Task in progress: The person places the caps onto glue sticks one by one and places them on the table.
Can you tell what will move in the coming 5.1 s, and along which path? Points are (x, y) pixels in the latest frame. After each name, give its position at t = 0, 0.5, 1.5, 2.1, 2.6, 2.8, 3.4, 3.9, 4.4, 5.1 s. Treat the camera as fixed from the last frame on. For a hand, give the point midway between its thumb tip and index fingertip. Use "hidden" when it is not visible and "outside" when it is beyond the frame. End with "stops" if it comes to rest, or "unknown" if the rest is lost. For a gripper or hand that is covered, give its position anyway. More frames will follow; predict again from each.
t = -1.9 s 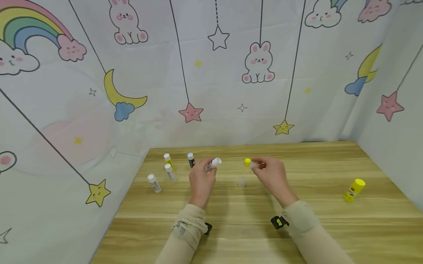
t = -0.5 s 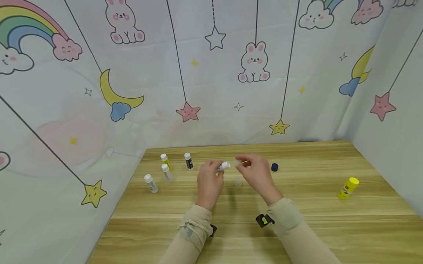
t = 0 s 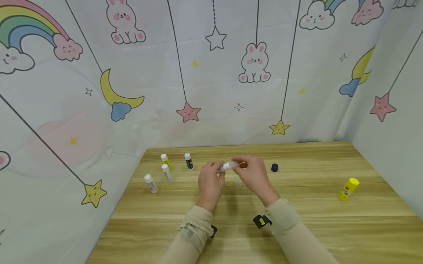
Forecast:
large white glue stick: (224, 168) (224, 168) (228, 168) (229, 168) (229, 173) (233, 174) (247, 183) (256, 187) (268, 189) (290, 191)
translucent cap: (234, 164) (233, 164) (232, 166) (233, 166) (234, 170) (241, 170) (255, 176) (265, 180) (275, 180) (297, 182)
left hand: (221, 167) (222, 167) (225, 169) (224, 169) (224, 174) (217, 169) (193, 158) (190, 155) (187, 155) (186, 155)
right hand: (228, 162) (227, 163) (228, 164) (228, 165) (229, 169) (236, 169) (249, 175) (257, 179) (267, 180) (288, 182)

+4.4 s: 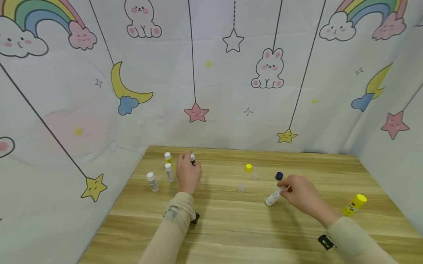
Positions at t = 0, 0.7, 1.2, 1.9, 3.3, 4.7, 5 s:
large white glue stick: (274, 197) (296, 202) (313, 204) (328, 205) (337, 203) (342, 202) (342, 202)
translucent cap: (282, 189) (305, 193) (320, 195) (334, 196) (340, 195) hidden (342, 195)
dark blue glue stick: (193, 161) (192, 160) (192, 159) (192, 160) (192, 159) (196, 153) (198, 153)
right hand: (273, 188) (295, 192) (310, 195) (323, 194) (329, 188) (293, 175) (287, 173)

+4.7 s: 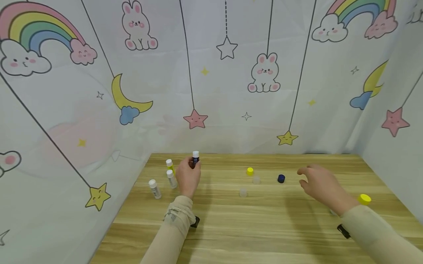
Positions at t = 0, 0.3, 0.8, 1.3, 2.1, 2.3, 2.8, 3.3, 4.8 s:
dark blue glue stick: (195, 159) (196, 158) (196, 158) (197, 159) (198, 160) (198, 160) (198, 161) (199, 163) (208, 167)
dark blue cap: (281, 178) (281, 178) (281, 178) (281, 178) (280, 179) (280, 181) (279, 181) (275, 180) (261, 177)
left hand: (195, 159) (195, 159) (195, 158) (196, 158) (198, 158) (198, 159) (198, 160) (198, 161) (207, 165)
right hand: (293, 178) (287, 176) (281, 175) (276, 175) (274, 178) (274, 179) (272, 179) (268, 178) (254, 177)

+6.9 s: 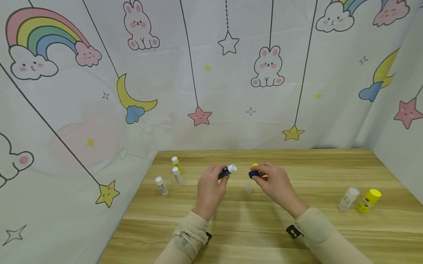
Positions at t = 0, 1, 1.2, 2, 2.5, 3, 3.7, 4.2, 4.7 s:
dark blue glue stick: (226, 172) (231, 175) (231, 176) (234, 177) stops
dark blue cap: (254, 174) (251, 173) (251, 173) (248, 174) (248, 174) (246, 174) (245, 175) stops
left hand: (224, 171) (228, 174) (229, 176) (232, 177) stops

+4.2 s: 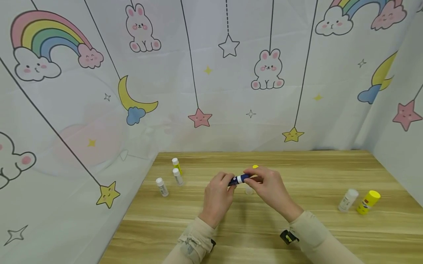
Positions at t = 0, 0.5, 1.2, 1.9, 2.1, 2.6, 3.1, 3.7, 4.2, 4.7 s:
dark blue glue stick: (234, 180) (235, 181) (236, 182) (238, 184) (239, 184) (240, 183) (241, 183) (246, 187) (264, 193) (276, 197)
dark blue cap: (245, 177) (245, 178) (245, 179) (245, 180) (245, 180) (245, 180) (246, 180) (256, 180) (273, 185) (285, 189)
left hand: (232, 180) (232, 180) (234, 181) (234, 184) (234, 184) (232, 183) (233, 183) (223, 181) (200, 172) (185, 168)
right hand: (239, 177) (239, 177) (239, 178) (240, 178) (240, 179) (239, 178) (239, 178) (248, 180) (264, 186) (275, 189)

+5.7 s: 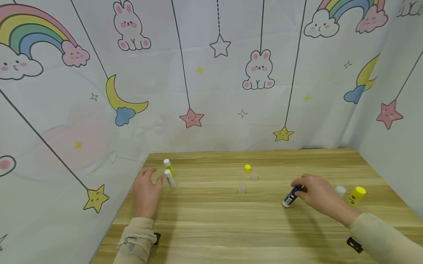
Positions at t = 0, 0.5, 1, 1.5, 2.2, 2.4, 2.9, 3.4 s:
dark blue glue stick: (291, 198) (301, 198) (309, 198) (316, 200) (322, 199) stops
dark blue cap: (298, 189) (307, 188) (315, 188) (322, 190) (327, 190) (326, 189) (326, 189) (324, 192)
left hand: (158, 172) (156, 174) (152, 177) (154, 183) stops
right hand: (288, 189) (297, 189) (304, 189) (311, 191) (315, 189) (314, 190) (313, 188) (312, 179)

